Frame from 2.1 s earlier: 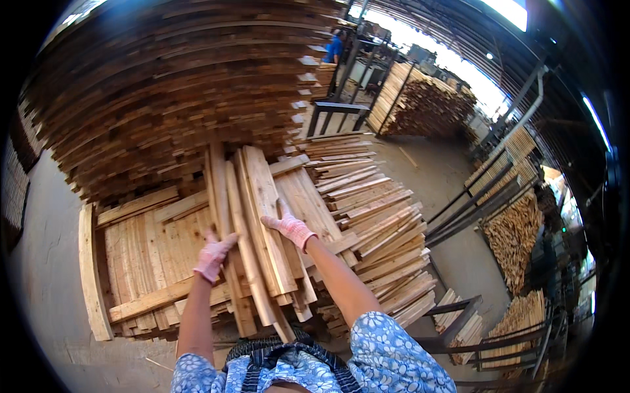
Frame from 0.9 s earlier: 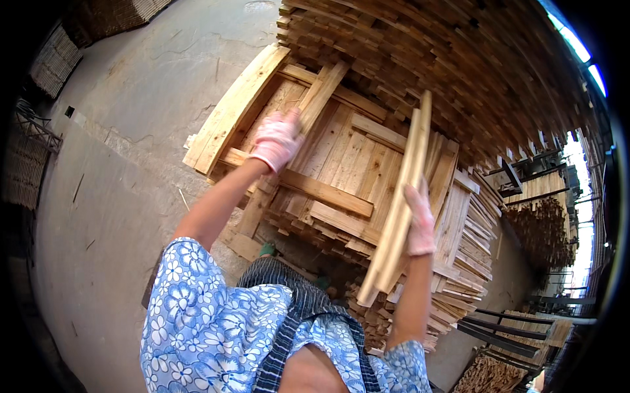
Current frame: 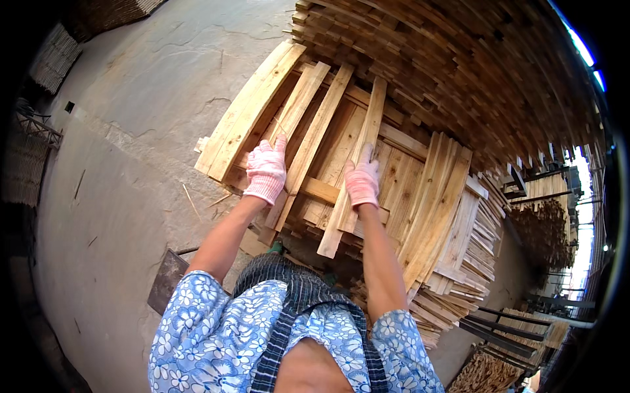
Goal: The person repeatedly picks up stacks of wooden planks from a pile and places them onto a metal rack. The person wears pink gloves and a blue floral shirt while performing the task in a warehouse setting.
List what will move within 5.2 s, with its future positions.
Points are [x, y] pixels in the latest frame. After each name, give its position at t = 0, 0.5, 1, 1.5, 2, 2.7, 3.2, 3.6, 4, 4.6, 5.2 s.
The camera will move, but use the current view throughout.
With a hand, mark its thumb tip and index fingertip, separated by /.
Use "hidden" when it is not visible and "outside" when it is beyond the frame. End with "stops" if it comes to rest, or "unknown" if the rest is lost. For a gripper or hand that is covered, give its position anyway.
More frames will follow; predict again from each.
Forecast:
small bunch of wooden planks: [290, 133] [279, 127] [262, 129] [299, 143] [299, 143] [299, 143] hidden hidden hidden hidden hidden
pair of narrow wooden planks: [356, 165] [350, 163] [285, 137] [304, 145] stops
long wooden plank: hidden hidden [416, 221] [416, 221] [409, 220] [355, 187] [271, 164] [277, 155] stops
few short wooden planks: hidden hidden hidden [450, 230] [472, 245] [460, 234] [425, 202] [407, 187] [402, 183] [365, 163] [345, 152]
short tan wooden plank: hidden hidden hidden hidden hidden [378, 184] [378, 184] [378, 184] [378, 173] [350, 159] [324, 143]
left hand: [276, 160]/[275, 138] [244, 113]/[232, 106] [232, 117]/[217, 110] [386, 197]/[386, 178] [424, 219]/[409, 188] [365, 178]/[354, 148] [295, 152]/[295, 129] [366, 165]/[360, 149] [379, 163]/[364, 151] [257, 107]/[249, 107] [239, 102]/[222, 98]
right hand: [351, 163]/[373, 146] [340, 153]/[366, 137] [274, 131]/[300, 114] [432, 228]/[454, 213] [453, 241]/[470, 231] [448, 233]/[466, 218] [407, 200]/[430, 180] [387, 187]/[408, 167] [382, 188]/[396, 175] [356, 151]/[375, 144] [406, 170]/[424, 160]

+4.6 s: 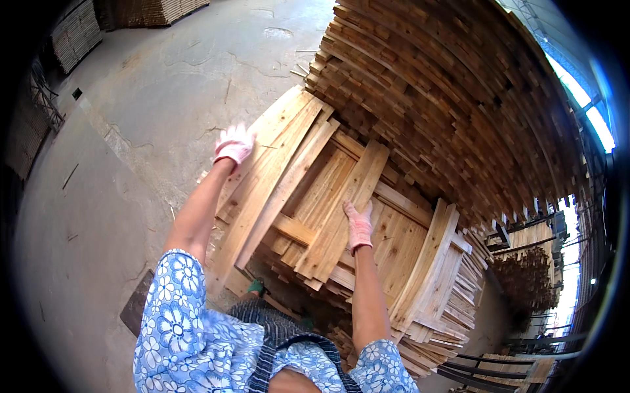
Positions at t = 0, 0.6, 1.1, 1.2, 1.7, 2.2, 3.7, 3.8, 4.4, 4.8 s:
few short wooden planks: [349, 211] [332, 198] stops
short tan wooden plank: [336, 206] [312, 186] stops
pale flat wooden plank: hidden [415, 254] [415, 254] [418, 267] [410, 264] [356, 216] [349, 216] stops
narrow wooden planks: hidden hidden [433, 292] [440, 299] [431, 291] [437, 287] [356, 228] stops
pale slender wooden planks: hidden hidden [425, 292] [425, 292] [425, 292] [425, 292] [402, 277] [428, 274] [396, 262] [379, 238]
left hand: [257, 140]/[249, 139] [241, 132]/[226, 124] [410, 267]/[403, 243] [421, 281]/[413, 254] [417, 266]/[405, 257] [345, 228]/[346, 197] [230, 133]/[225, 141] [232, 119]/[225, 131] [267, 130]/[253, 129] [280, 137]/[259, 135]
right hand: [343, 200]/[363, 196] [389, 224]/[409, 216] [430, 287]/[444, 285] [431, 294]/[446, 293] [426, 283]/[439, 280] [428, 281]/[446, 274] [394, 303]/[409, 282] [411, 296]/[432, 277] [388, 257]/[409, 244] [372, 234]/[388, 220]

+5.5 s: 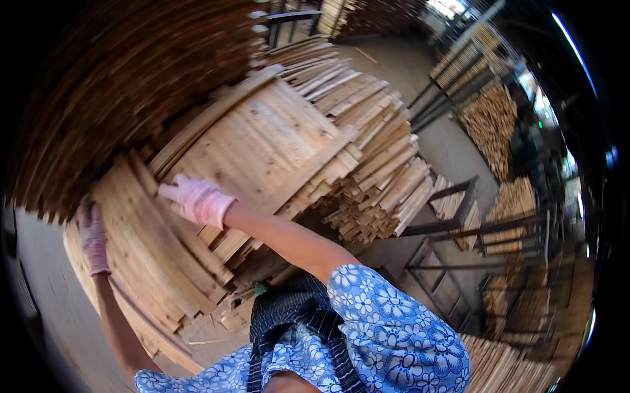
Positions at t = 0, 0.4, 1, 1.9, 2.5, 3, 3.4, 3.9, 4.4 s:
pale slender wooden planks: [177, 218] [190, 208] stops
bundle of wooden planks: hidden hidden [363, 122] [359, 129] [381, 150] [382, 197] [401, 180] [294, 128] [267, 145]
left hand: [93, 207]/[86, 197] [365, 196]/[364, 187] [350, 127]/[337, 125] [352, 140]/[330, 139] [382, 165]/[364, 163] [392, 191]/[364, 192] [409, 204]/[380, 186] [316, 137]/[263, 144] [255, 177]/[220, 167]
right hand: [175, 207]/[169, 192] [365, 199]/[366, 193] [350, 140]/[364, 151] [360, 142]/[358, 153] [391, 165]/[378, 168] [401, 205]/[385, 208] [420, 189]/[405, 193] [313, 112]/[301, 108] [291, 130]/[296, 116]

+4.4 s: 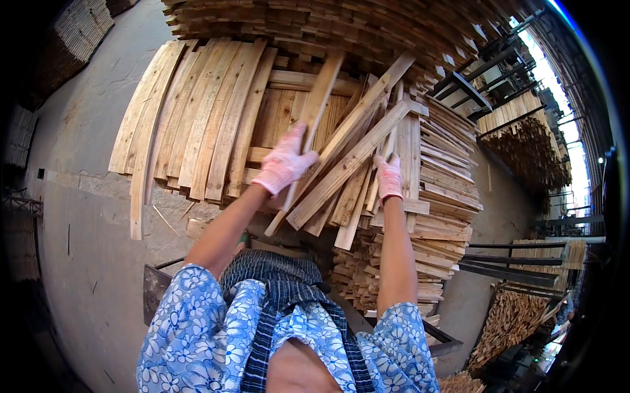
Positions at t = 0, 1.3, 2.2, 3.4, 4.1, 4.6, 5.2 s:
knotty wooden plank: hidden hidden [354, 162] [271, 138] [265, 132] [262, 136] [265, 121]
left hand: [316, 156]/[301, 124] [333, 128]/[329, 109] [260, 135]/[261, 111] [244, 141]/[240, 119] [253, 157]/[244, 121] [250, 155]/[243, 120] [253, 225]/[269, 186]
right hand: [377, 157]/[392, 152] [362, 179]/[383, 161] [352, 142]/[365, 129] [260, 116]/[281, 111] [260, 109]/[284, 101] [263, 121]/[262, 113] [265, 111]/[278, 113]

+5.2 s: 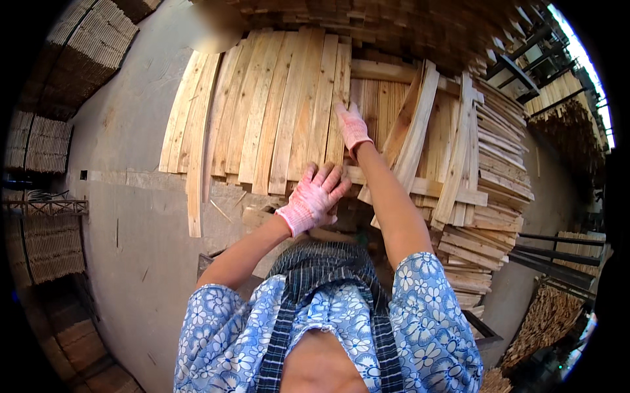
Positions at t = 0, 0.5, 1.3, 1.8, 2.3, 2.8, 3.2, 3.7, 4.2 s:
long wooden plank: [198, 138] [198, 138] [198, 138] [205, 139] [235, 130] [220, 124] [144, 140] [176, 128] [169, 111]
knotty wooden plank: [339, 113] [357, 129] [194, 126] [199, 113] [235, 103] hidden hidden hidden hidden
left hand: [331, 217]/[348, 179] [364, 179]/[343, 145] [203, 175]/[192, 152] [207, 151]/[199, 128] [247, 127]/[239, 110] [237, 115]/[231, 90] [149, 114]/[147, 109] [193, 98]/[193, 92] [174, 92]/[167, 77]
right hand: [336, 103]/[347, 103] [347, 100]/[364, 91] [409, 139]/[428, 115] [335, 104]/[341, 92] [391, 120]/[420, 110] [361, 107]/[372, 90] [357, 99]/[370, 84] [380, 118]/[373, 105] [410, 105]/[430, 89]

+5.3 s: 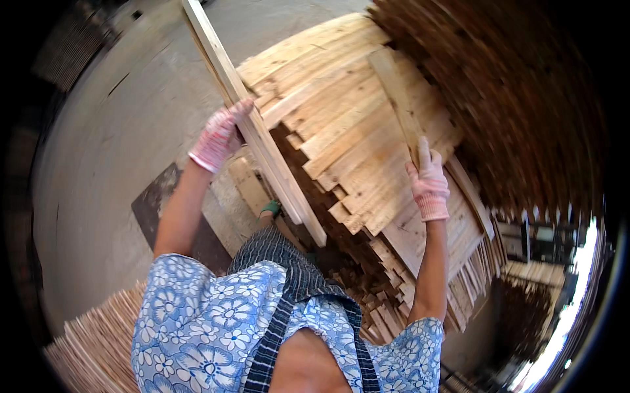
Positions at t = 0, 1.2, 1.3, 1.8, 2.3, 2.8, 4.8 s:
long wooden plank: [258, 133] [289, 170] [285, 170] [279, 154] [292, 86] [334, 131] hidden
pale wooden slat: [404, 113] [390, 42] [389, 42] [393, 49] [407, 62] [407, 62] hidden
left hand: [244, 106]/[253, 106] [301, 172]/[307, 168] [298, 176]/[301, 172] [294, 163]/[298, 165] [310, 144]/[317, 127] [342, 176]/[362, 160] [380, 308]/[373, 296]
right hand: [408, 164]/[423, 138] [402, 71]/[407, 51] [403, 72]/[406, 53] [401, 71]/[405, 55] [335, 160]/[340, 124] [320, 147]/[326, 130] [367, 339]/[364, 333]

